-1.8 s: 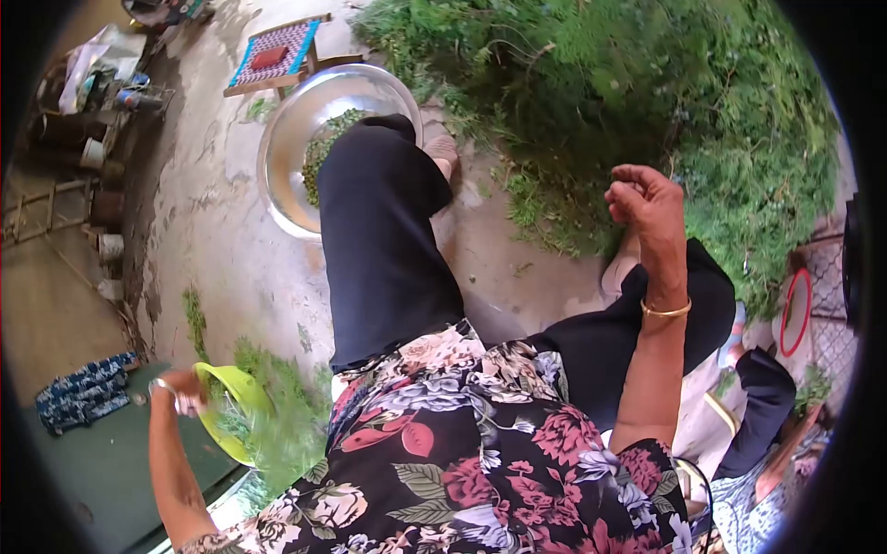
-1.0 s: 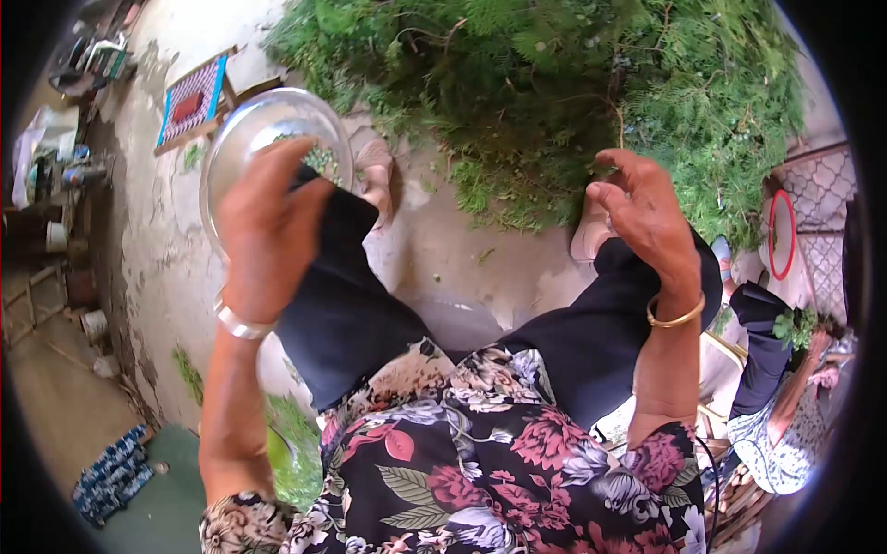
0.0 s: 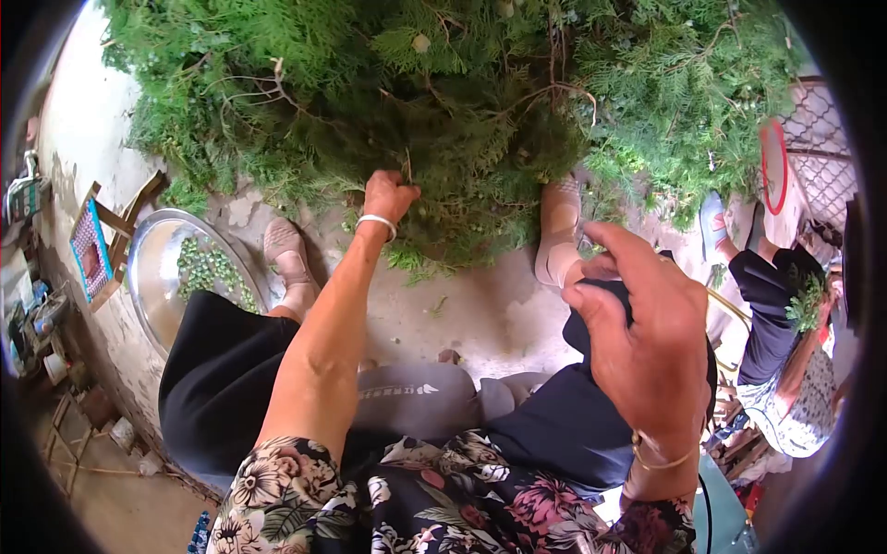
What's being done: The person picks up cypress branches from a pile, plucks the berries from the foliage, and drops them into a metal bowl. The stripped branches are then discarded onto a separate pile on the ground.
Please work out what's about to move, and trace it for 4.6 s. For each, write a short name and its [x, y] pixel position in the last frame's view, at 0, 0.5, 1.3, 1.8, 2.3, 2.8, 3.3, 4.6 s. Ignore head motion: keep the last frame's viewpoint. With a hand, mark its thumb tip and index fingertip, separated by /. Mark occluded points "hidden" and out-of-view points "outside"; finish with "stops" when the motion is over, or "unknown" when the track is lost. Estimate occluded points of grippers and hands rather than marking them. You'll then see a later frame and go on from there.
forked cypress branch with brown stem: [423, 201] [466, 231] [216, 305] [170, 300] [140, 357] [146, 327] [151, 316] [146, 396]
small cluster of green cypress berries: hidden hidden hidden [488, 9] [539, 120] [480, 121] [470, 109] [433, 206]
left hand: [415, 191]/[404, 189] [393, 218]/[373, 226] [120, 163]/[119, 199] [134, 273]/[164, 271] [209, 360]/[203, 327] [187, 350]/[190, 271] [140, 331]/[120, 327] [154, 324]/[134, 316]
right hand: [584, 293]/[600, 234] [576, 291]/[575, 266] [468, 91]/[436, 95] [492, 20]/outside [656, 241]/outside [487, 223]/[437, 83] [456, 149]/[466, 98] [610, 74]/[408, 139]

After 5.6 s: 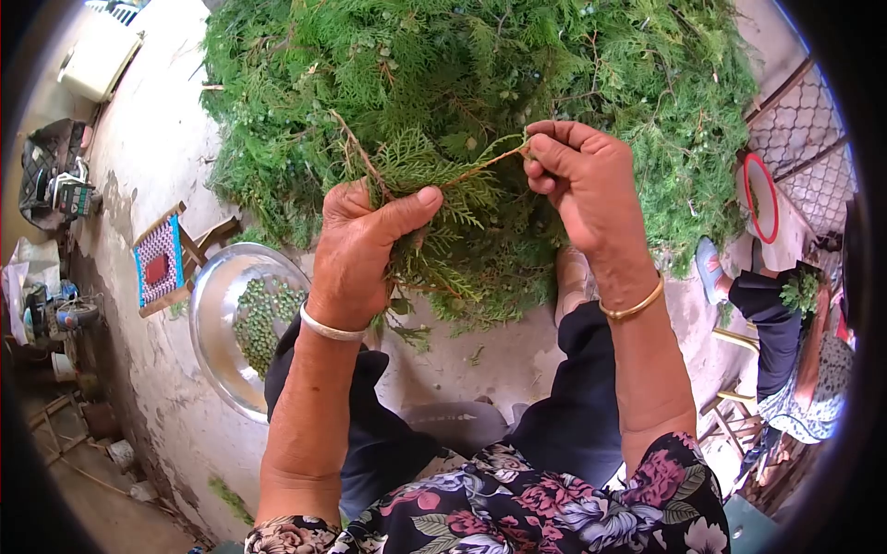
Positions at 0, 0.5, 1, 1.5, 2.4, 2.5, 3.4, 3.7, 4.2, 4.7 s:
forked cypress branch with brown stem: [423, 191] [399, 218] [427, 225] [368, 204] [413, 198] [414, 201] [394, 193] [356, 172] [426, 185] [437, 177]
small cluster of green cypress berries: [532, 150] [619, 132] hidden hidden hidden hidden hidden hidden hidden hidden
left hand: [435, 193]/[423, 203] [408, 199]/[398, 211] [444, 215]/[420, 213] [336, 161]/[360, 160] [402, 179]/[406, 176] [402, 181]/[405, 182] [376, 169]/[359, 182] [311, 163]/[337, 159] [390, 174]/[427, 164] [450, 204]/[458, 185]
right hand: [535, 143]/[532, 134] [626, 124]/[610, 105] [537, 100]/[459, 90] [475, 176]/[463, 179] [473, 210]/[471, 183] [466, 218]/[465, 191] [489, 205]/[488, 200] [509, 196]/[509, 186] [466, 214]/[462, 203] [465, 224]/[467, 216]

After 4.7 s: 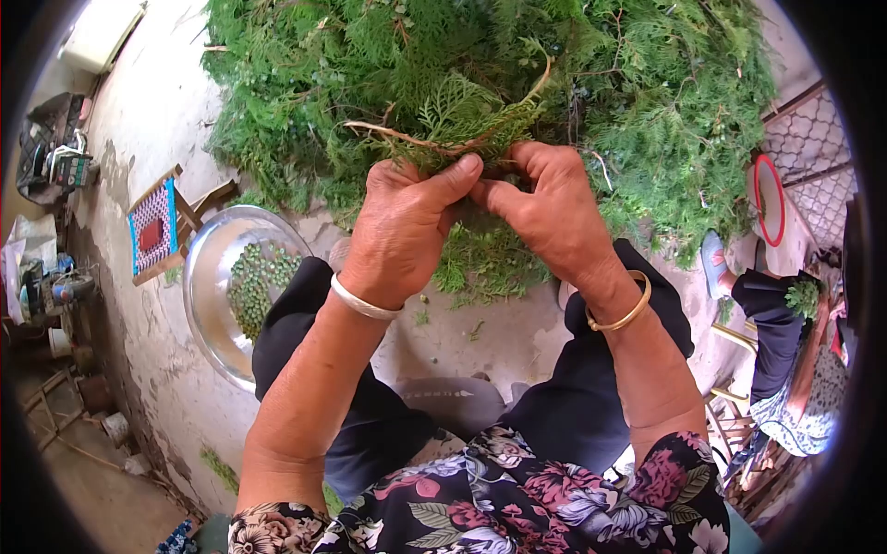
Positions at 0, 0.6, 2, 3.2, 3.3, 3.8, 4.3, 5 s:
forked cypress branch with brown stem: [457, 132] [359, 112] [442, 142] [423, 153] [380, 154] [337, 174] [452, 246] [531, 347]
handful of green cypress berries: hidden [530, 164] hidden [472, 224] [536, 179] [583, 151] [606, 166] [618, 185]
left hand: [471, 161]/[479, 142] [343, 97]/[367, 97] [409, 112]/[424, 137] [384, 98]/[404, 132] [355, 99]/[367, 125] [334, 118]/[347, 177] [464, 271]/[447, 278] [432, 364]/[424, 359]
right hand: [485, 185]/[486, 177] [541, 159]/[530, 171] [485, 181]/[478, 191] [487, 215]/[473, 226] [557, 165]/[525, 174] [614, 120]/[572, 128] [608, 137]/[596, 146] [635, 168]/[630, 178]

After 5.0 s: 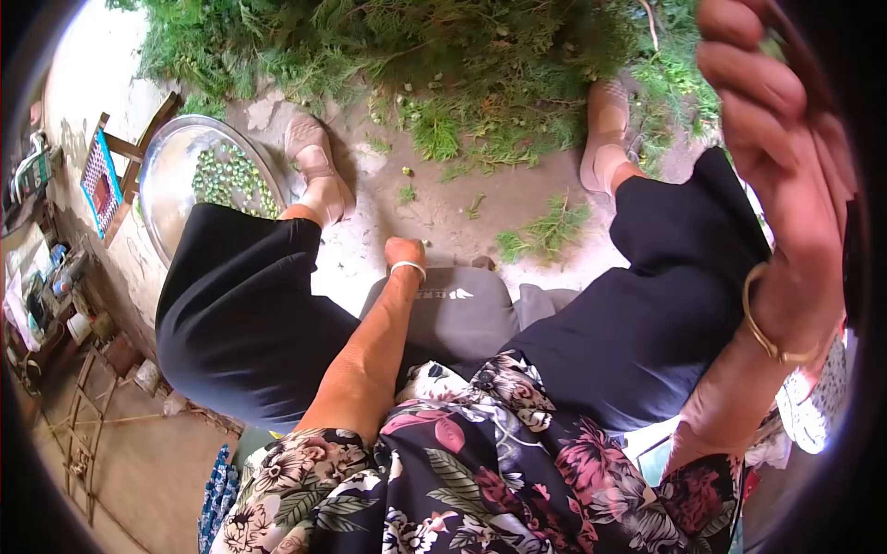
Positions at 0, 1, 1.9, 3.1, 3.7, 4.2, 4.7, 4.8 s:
short cypress sprig with berries: hidden hidden [399, 91] [403, 115] outside hidden hidden hidden
handful of green cypress berries: [771, 48] hidden [753, 105] [752, 111] [686, 104] hidden hidden hidden
left hand: [424, 250]/[416, 245] [382, 232]/[384, 229] [405, 102]/[401, 97] [416, 135]/[409, 138] [386, 7]/outside outside unknown

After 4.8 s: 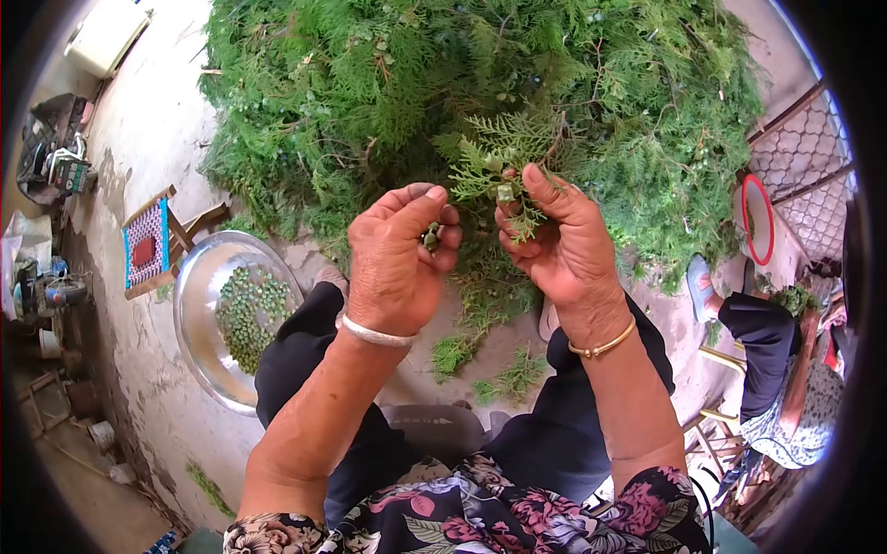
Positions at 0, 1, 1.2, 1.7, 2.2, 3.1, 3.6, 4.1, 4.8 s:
short cypress sprig with berries: [507, 163] [489, 166] [498, 166] [500, 174] [475, 190] [476, 183] [508, 175] [527, 166] [486, 201]
left hand: [440, 193]/[446, 193] [485, 221]/[489, 208] [456, 207]/[480, 201] [387, 165]/[403, 171] [462, 226]/[456, 222] [444, 198]/[449, 221] [474, 221]/[467, 211] [449, 211]/[461, 209] [452, 200]/[472, 207]
right hand: [535, 163]/[519, 177] [518, 173]/[517, 195] [526, 171]/[519, 200] [513, 181]/[513, 187] [478, 221]/[484, 231] [493, 189]/[489, 209] [504, 176]/[506, 199] [543, 156]/[530, 159] [512, 191]/[492, 191]

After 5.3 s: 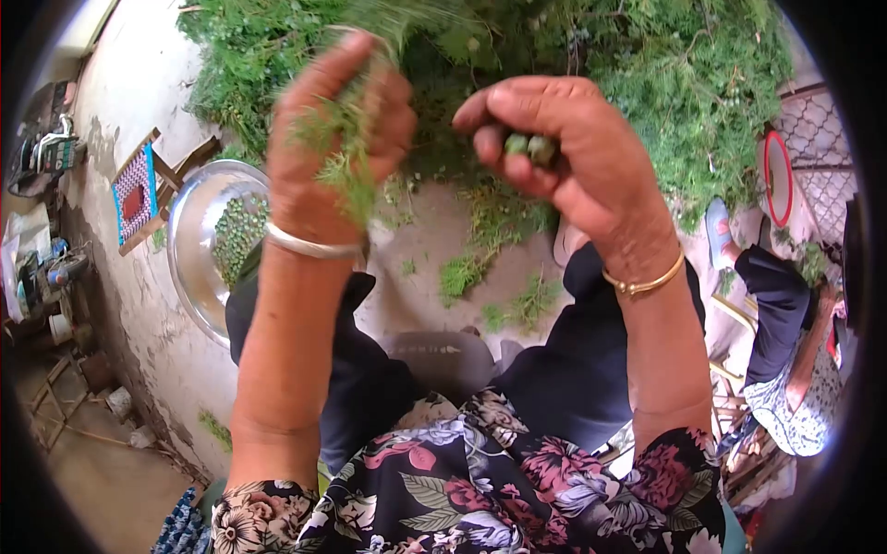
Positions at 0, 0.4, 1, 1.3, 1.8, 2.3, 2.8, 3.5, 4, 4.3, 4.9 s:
small bright green cypress tuft: [462, 274] [462, 274] [462, 274] [462, 274] [462, 274] [462, 274] [462, 274] [462, 274] [462, 274] [462, 274] [496, 264]
short cypress sprig with berries: [358, 111] [549, 283] [531, 312] [531, 312] hidden hidden hidden hidden hidden hidden hidden
handful of green cypress berries: [529, 147] [624, 112] [476, 217] [444, 219] hidden hidden hidden hidden hidden hidden hidden
left hand: [371, 46]/[379, 50] [529, 287]/[517, 277] [443, 152]/[486, 153] [419, 150]/[460, 176] [112, 336]/[125, 311] [445, 325]/[440, 317] [434, 305]/[432, 307] [443, 295]/[437, 293] [442, 249]/[431, 238] [466, 279]/[453, 266] [487, 276]/[485, 269]
right hand: [499, 103]/[476, 125] [609, 73]/[595, 74] [520, 154]/[445, 185] [597, 164]/[437, 125] unknown

